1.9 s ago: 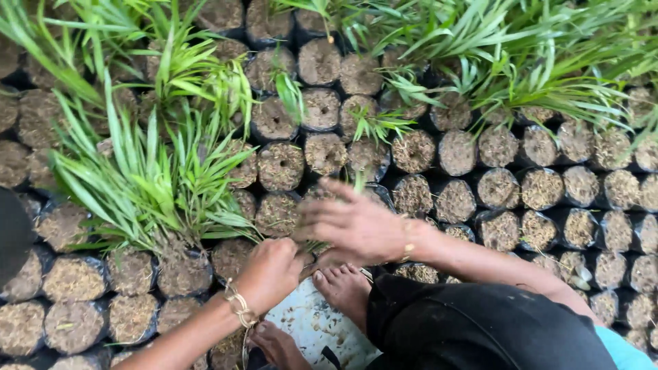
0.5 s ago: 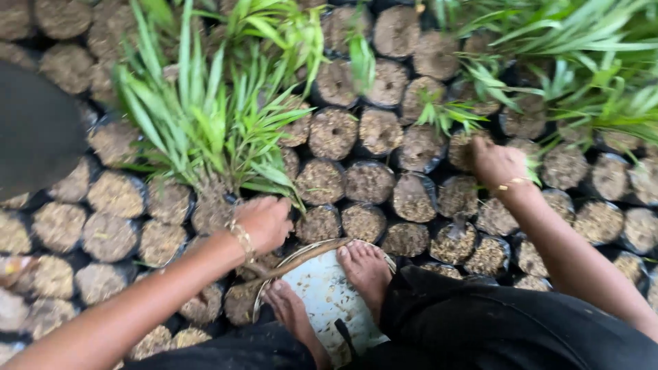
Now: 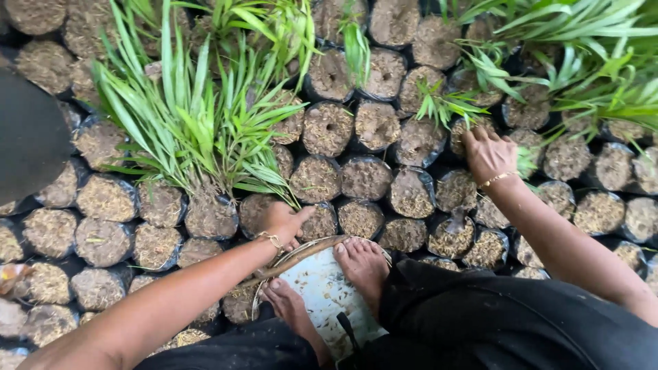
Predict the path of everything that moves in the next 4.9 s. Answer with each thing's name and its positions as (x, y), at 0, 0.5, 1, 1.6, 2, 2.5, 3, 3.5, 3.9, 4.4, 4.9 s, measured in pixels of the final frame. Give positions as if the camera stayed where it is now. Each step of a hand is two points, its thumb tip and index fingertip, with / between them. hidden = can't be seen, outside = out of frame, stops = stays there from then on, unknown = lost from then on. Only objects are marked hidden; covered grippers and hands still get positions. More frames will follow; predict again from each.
bunch of palm seedlings: (200, 121) (200, 121) (200, 121) (200, 121) (200, 121) (200, 121) (200, 121) (200, 121) (182, 91) (112, 104) (131, 111)
palm seedling: (522, 161) (502, 157) stops
leafy palm seedling: hidden (359, 197) (531, 42) (471, 51) (466, 63) (450, 62) stops
small palm seedling: hidden hidden hidden hidden hidden (263, 150) (286, 185) (345, 181) (411, 105) (403, 93) (403, 80)
left hand: (312, 212)/(301, 228) (354, 274)/(345, 278) (290, 184)/(287, 185) (198, 205)/(196, 195) (247, 172)/(232, 167) (255, 196)/(248, 209) (260, 209)/(262, 208) (275, 208)/(274, 181) (260, 154)/(251, 125) (190, 135)/(171, 118) (196, 142)/(196, 131)
right hand: (475, 150)/(470, 146) (386, 211)/(377, 190) (415, 62)/(425, 62) (401, 63)/(394, 60) (396, 74)/(394, 72) (301, 98)/(294, 86) (297, 193)/(285, 174) (314, 163)/(313, 162) (353, 78)/(349, 69) (340, 80)/(347, 78) (353, 78)/(347, 77)

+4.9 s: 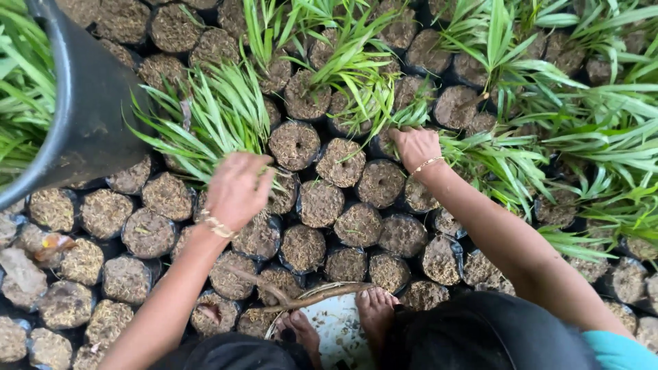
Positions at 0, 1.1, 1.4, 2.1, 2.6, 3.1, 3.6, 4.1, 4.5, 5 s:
thin palm seedling: hidden hidden hidden hidden hidden (236, 171) (358, 225) (348, 180) stops
left hand: (272, 172)/(273, 163) (283, 241)/(281, 246) (287, 249)/(280, 245) (277, 204)/(281, 199) (264, 194)/(269, 191) (206, 158)/(210, 144) (327, 203)/(325, 198) (342, 243)/(343, 227) (334, 241)/(337, 227) (337, 234)/(341, 219)
right hand: (403, 147)/(397, 145) (317, 154)/(309, 148) (282, 175)/(277, 173) (353, 115)/(343, 110) (362, 114)/(364, 115) (363, 118)/(364, 118) (350, 183)/(340, 160) (474, 228)/(475, 223) (463, 226)/(466, 221) (451, 217)/(449, 205)

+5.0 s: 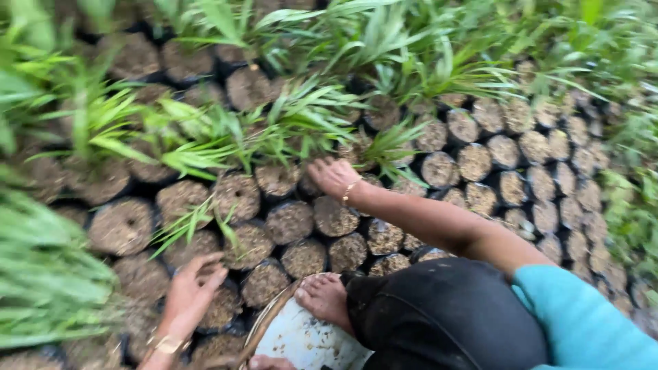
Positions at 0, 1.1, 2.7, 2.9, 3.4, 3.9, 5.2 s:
thin palm seedling: (195, 221) (326, 192) hidden hidden hidden hidden hidden
long-leaved palm seedling: hidden hidden (183, 207) (279, 213) (347, 163) (347, 166) (303, 164)
left hand: (221, 274)/(220, 257) (143, 316)/(130, 332) (204, 279)/(210, 282) (210, 309)/(220, 309) (232, 305)/(229, 290) (231, 309)/(227, 287) (46, 365)/outside
right hand: (319, 178)/(310, 169) (290, 179)/(286, 179) (208, 256)/(192, 240) (238, 350)/(200, 331) (248, 203)/(243, 194) (270, 201)/(264, 202) (245, 198)/(259, 196)

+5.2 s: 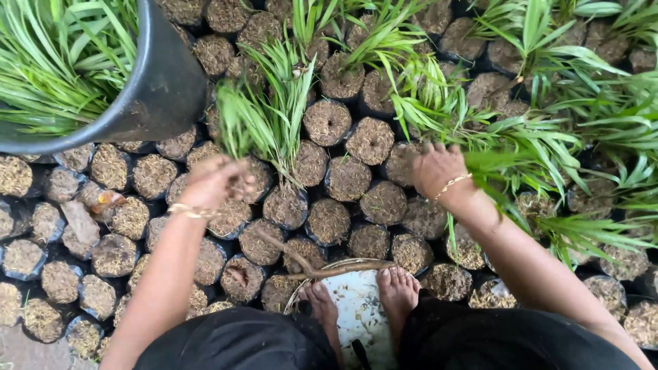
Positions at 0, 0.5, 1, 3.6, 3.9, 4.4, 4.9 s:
long-leaved palm seedling: (493, 180) (452, 173) stops
palm seedling: (239, 125) (354, 204) (462, 126) hidden hidden (411, 134) (411, 134)
small palm seedling: hidden hidden hidden hidden (173, 80) (234, 155) (241, 141)
left hand: (246, 163)/(239, 168) (332, 230)/(331, 226) (290, 194)/(282, 194) (391, 101)/(418, 85) (196, 160)/(201, 158) (250, 187)/(254, 171) (251, 177)/(247, 154)
right hand: (419, 168)/(424, 176) (343, 223)/(343, 210) (386, 150)/(387, 157) (399, 161)/(390, 118) (386, 99)/(385, 90) (336, 138)/(329, 131) (325, 132)/(323, 131)

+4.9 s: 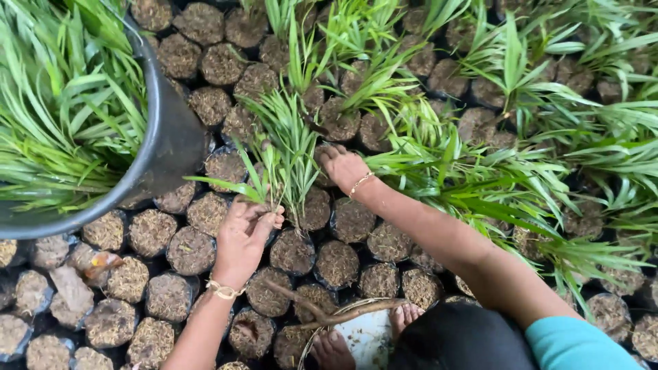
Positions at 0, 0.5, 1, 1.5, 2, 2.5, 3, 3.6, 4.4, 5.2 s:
forked wooden stick: (331, 320) (331, 320) (331, 320) (331, 320) (331, 320) (331, 320) (331, 320) (331, 320) (331, 320) (325, 303)
bunch of palm seedlings: (290, 149) (290, 149) (290, 149) (221, 193) (202, 208) (202, 208) (202, 208) (202, 208) (199, 218) (252, 183)
small palm seedling: (255, 183) (369, 205) (425, 122) (385, 71) (379, 79) (372, 85) (367, 91) (358, 91) (325, 117) hidden
small tuft of palm seedlings: hidden hidden hidden (281, 114) (281, 114) (246, 96) (172, 204) (112, 258) (160, 231) hidden
left hand: (267, 217)/(261, 195) (288, 244)/(266, 176) (316, 201)/(268, 172) (222, 232)/(213, 220) (301, 166)/(268, 158) (264, 150)/(272, 159) (188, 232)/(188, 238) (145, 278)/(147, 279) (221, 253)/(193, 249) (247, 246)/(235, 204)
right hand: (328, 164)/(325, 163) (315, 254)/(318, 237) (439, 123)/(426, 112) (328, 120)/(335, 109) (313, 122)/(317, 114) (339, 117)/(348, 122) (304, 120)/(305, 123) (297, 129)/(289, 128) (348, 241)/(336, 241) (337, 298)/(337, 289)

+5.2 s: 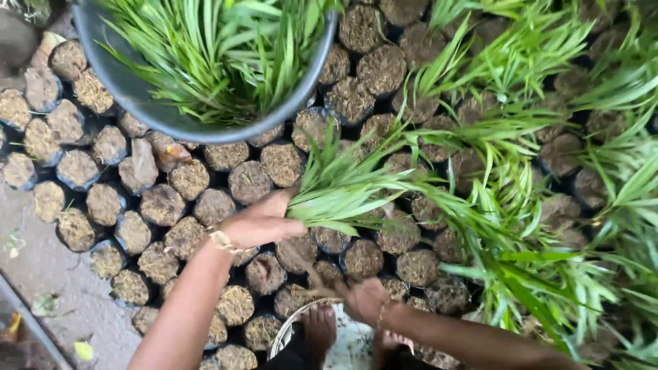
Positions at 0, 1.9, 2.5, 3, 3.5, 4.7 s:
forked wooden stick: (331, 290) hidden outside outside outside outside
bunch of palm seedlings: (344, 190) hidden outside outside outside outside

